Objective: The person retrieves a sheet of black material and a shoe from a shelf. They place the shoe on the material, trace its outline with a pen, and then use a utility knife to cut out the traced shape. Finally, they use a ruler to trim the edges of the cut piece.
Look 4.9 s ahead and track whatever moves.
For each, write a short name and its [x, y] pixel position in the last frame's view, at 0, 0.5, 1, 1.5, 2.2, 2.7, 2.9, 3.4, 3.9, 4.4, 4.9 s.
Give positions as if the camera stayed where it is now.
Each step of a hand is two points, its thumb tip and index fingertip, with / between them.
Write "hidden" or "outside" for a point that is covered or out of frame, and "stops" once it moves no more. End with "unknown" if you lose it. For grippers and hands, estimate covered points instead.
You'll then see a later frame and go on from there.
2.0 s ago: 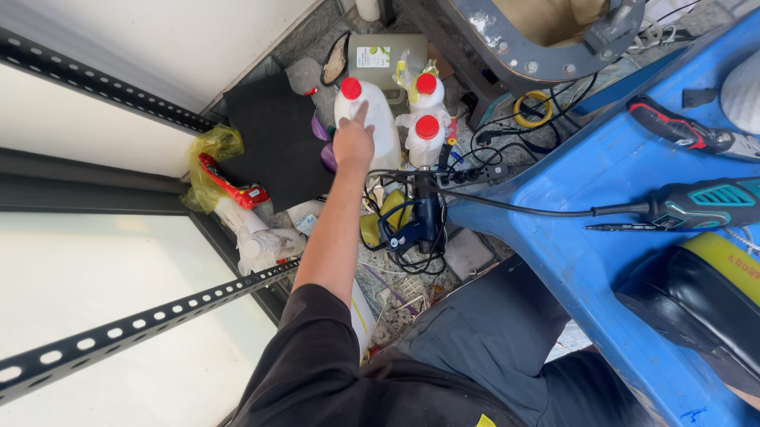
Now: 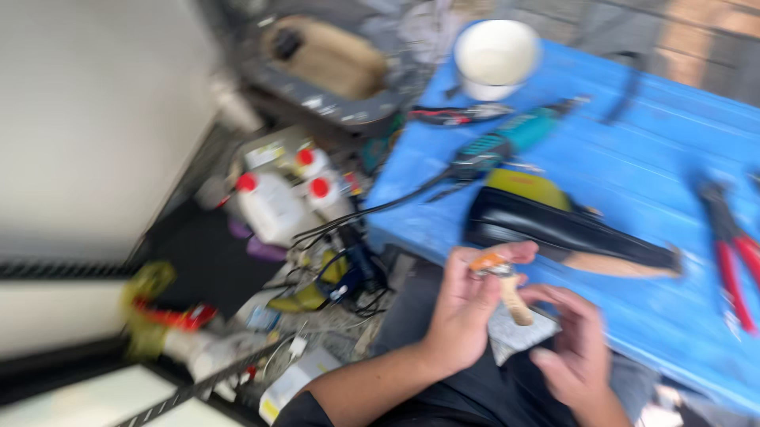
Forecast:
small wooden-handled brush: [508, 291] [722, 353] [698, 350] [705, 362] [675, 372] [668, 375] [662, 389] [682, 388] [692, 378] [664, 371] [632, 381]
left hand: [489, 277]/[492, 258] [715, 349]/[713, 338] [704, 317]/[703, 324] [742, 363]/[735, 348] [669, 347]/[677, 354] [666, 371]/[658, 367] [653, 381]/[648, 382] [678, 378]/[673, 377] [656, 341]/[669, 340] [666, 351]/[671, 340] [659, 367]/[667, 346]
right hand: [543, 340]/[565, 299] [714, 380]/[706, 365] [714, 374]/[710, 363] [692, 375]/[697, 361] [683, 384]/[683, 372] [680, 390]/[683, 380] [677, 404]/[677, 390] [696, 400]/[694, 383] [699, 393]/[703, 381] [660, 392]/[676, 372] [663, 372]/[665, 366]

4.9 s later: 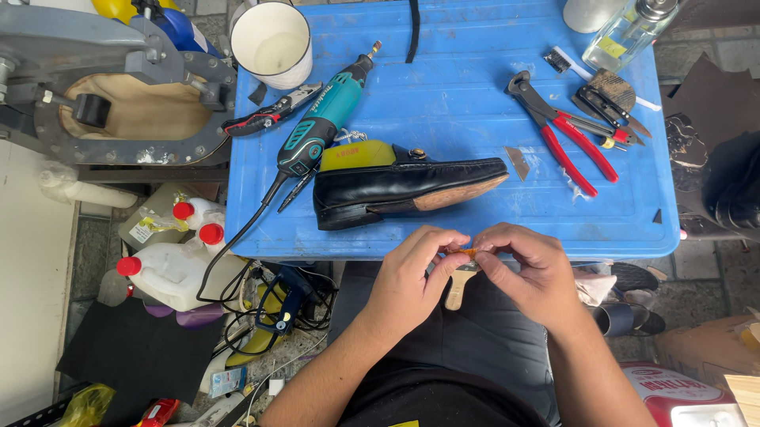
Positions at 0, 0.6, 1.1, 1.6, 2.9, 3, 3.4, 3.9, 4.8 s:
small wooden-handled brush: [461, 279] [478, 289] [509, 256] [541, 220] hidden hidden [498, 209] stops
scuffed black rubber half-sole: [686, 145] [686, 145] [686, 145] [686, 145] [529, 221] [485, 216] [406, 223] [361, 210] [184, 122]
left hand: [466, 258]/[463, 237] [478, 258]/[466, 239] [480, 239]/[478, 221] [495, 227]/[489, 222] [488, 225]/[510, 210] [458, 223]/[471, 205] [339, 269]/[322, 233] [301, 301]/[252, 276] [142, 345]/[145, 337]
right hand: [481, 256]/[480, 251] [489, 242]/[489, 243] [541, 227]/[539, 215] [614, 235]/[634, 229] [605, 222]/[591, 215] [546, 223]/[531, 216] [425, 249]/[434, 202] [366, 260]/[357, 229] [357, 267]/[344, 258]

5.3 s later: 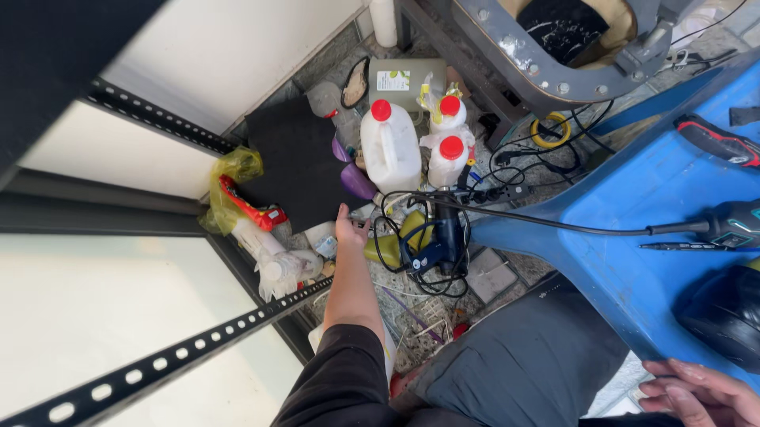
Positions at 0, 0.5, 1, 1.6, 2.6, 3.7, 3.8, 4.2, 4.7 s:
scuffed black rubber half-sole: [560, 27] [560, 27] [560, 27] [560, 27] [560, 27] [501, 60] [553, 158] outside outside
large black rubber sheet: [299, 164] [299, 146] [386, 287] outside outside outside outside outside outside
left hand: [340, 198]/[339, 198] [316, 168]/[314, 160] [484, 330]/[481, 319] outside [624, 227]/[592, 225] [665, 152]/[673, 124] outside outside outside
right hand: [675, 380]/[679, 359] [650, 359]/[654, 351] [490, 381]/[531, 333] outside outside outside outside outside outside

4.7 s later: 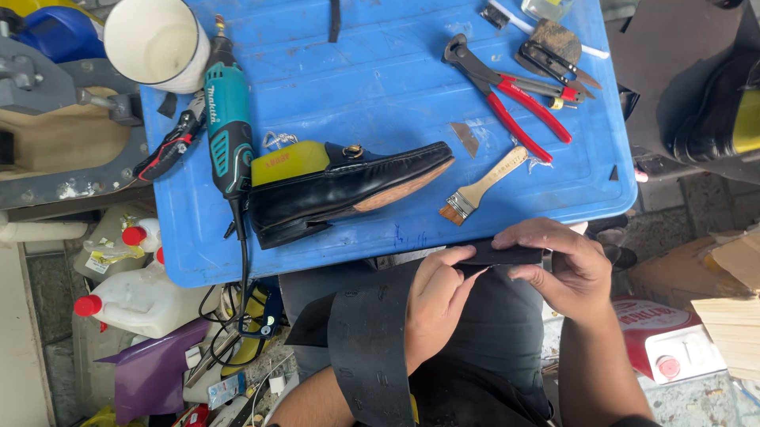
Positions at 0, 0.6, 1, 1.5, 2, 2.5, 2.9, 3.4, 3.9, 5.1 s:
scuffed black rubber half-sole: [501, 256] [511, 261] [511, 261] [501, 241] [559, 234] [603, 249] [584, 243] [419, 256] outside hidden
large black rubber sheet: [374, 320] [378, 326] [379, 328] [366, 313] [370, 324] [387, 327] [380, 323] [362, 300] [401, 262] [227, 303]
black loafer with yellow-green last: [342, 187] [342, 187] [342, 187] [342, 187] [342, 187] [342, 187] [342, 187] [342, 187] [342, 187] [321, 183]
left hand: [478, 276]/[459, 283] [483, 278]/[471, 278] [482, 282]/[464, 293] [469, 258]/[458, 230] [482, 259]/[473, 237] [494, 279]/[491, 255] [489, 268]/[481, 241] [363, 293]/[356, 275] outside [86, 287]/[89, 267]
right hand: [512, 277]/[527, 241] [526, 267]/[535, 242] [527, 266]/[536, 243] [537, 244]/[550, 232] [596, 237]/[600, 232] [598, 247]/[606, 236] [593, 245]/[601, 236] [476, 252]/[506, 226] [474, 201]/[484, 191] [351, 225]/[330, 170]

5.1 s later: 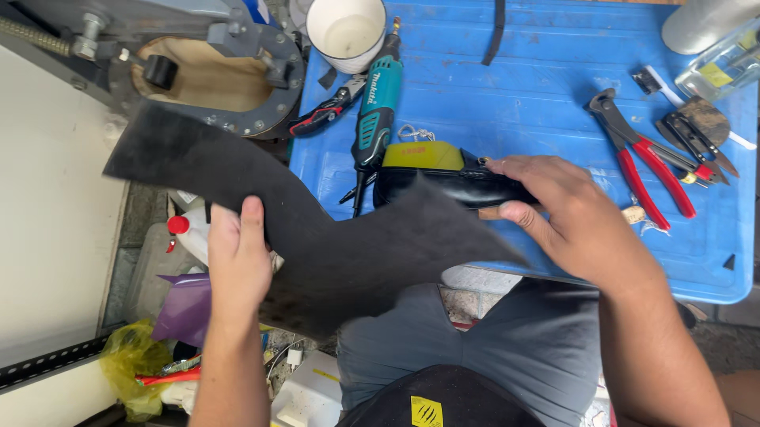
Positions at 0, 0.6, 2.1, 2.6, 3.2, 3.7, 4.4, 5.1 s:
large black rubber sheet: [338, 255] [352, 193] [475, 82] [475, 82] [475, 82] [475, 82] [475, 82] [492, 91]
black loafer with yellow-green last: [457, 180] [604, 168] [520, 204] [514, 208] [505, 205] [505, 205] [485, 200] [435, 189]
black pen: [349, 196] [349, 196] [349, 196] [349, 196] [389, 189] [575, 348] [588, 244] [579, 224]
blue pen cap: hidden [404, 155] [404, 155] [404, 155] [392, 162] [568, 298] [624, 204] [611, 172]
left hand: [254, 198]/[254, 183] [380, 84]/[347, 74] [476, 166]/[463, 135] [375, 183]/[344, 157] [389, 220]/[380, 219] [555, 395]/[529, 360] [510, 288]/[451, 213] [425, 270]/[391, 197]
right hand: [496, 224]/[497, 170] [633, 224]/[684, 163] [528, 205]/[523, 155] [562, 205]/[540, 160] [560, 260]/[586, 236] [548, 314]/[553, 313] [546, 241]/[580, 229] [528, 208]/[576, 208]

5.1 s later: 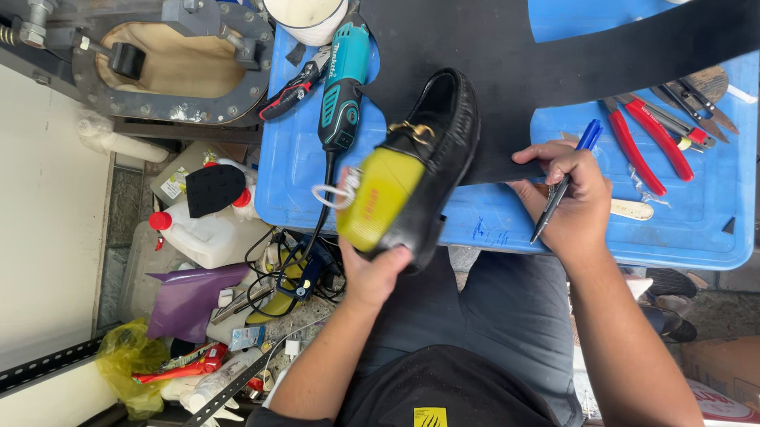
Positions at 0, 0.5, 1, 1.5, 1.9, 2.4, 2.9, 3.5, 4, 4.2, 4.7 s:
large black rubber sheet: [463, 59] [451, 61] [447, 33] stops
black loafer with yellow-green last: [410, 166] [452, 179] [456, 176] [452, 184] [452, 184] [468, 184] [465, 182] [467, 183] [464, 181] stops
black pen: [558, 193] [537, 204] [599, 217] [567, 196] [549, 127] [428, 138] [413, 133] [413, 135] [417, 114] [422, 96] [438, 69]
blue pen cap: [588, 138] [555, 151] [553, 170] [494, 190] [408, 167] [475, 307] [482, 303] [478, 305] [476, 306] stops
left hand: [403, 250]/[365, 177] [481, 264]/[453, 223] [472, 270]/[440, 214] [459, 209]/[457, 175] [406, 166]/[405, 175] [519, 306]/[468, 281] [515, 296]/[478, 278] [494, 311]/[469, 292] [492, 312]/[471, 295] stops
right hand: [506, 180]/[553, 176] [505, 197]/[531, 193] [578, 198]/[549, 179] [549, 193]/[544, 189] [552, 117]/[535, 130] [440, 152]/[429, 146] [422, 141]/[426, 146] [419, 147]/[424, 151] [423, 120]/[423, 124] [428, 98]/[429, 100] [441, 62]/[449, 69]

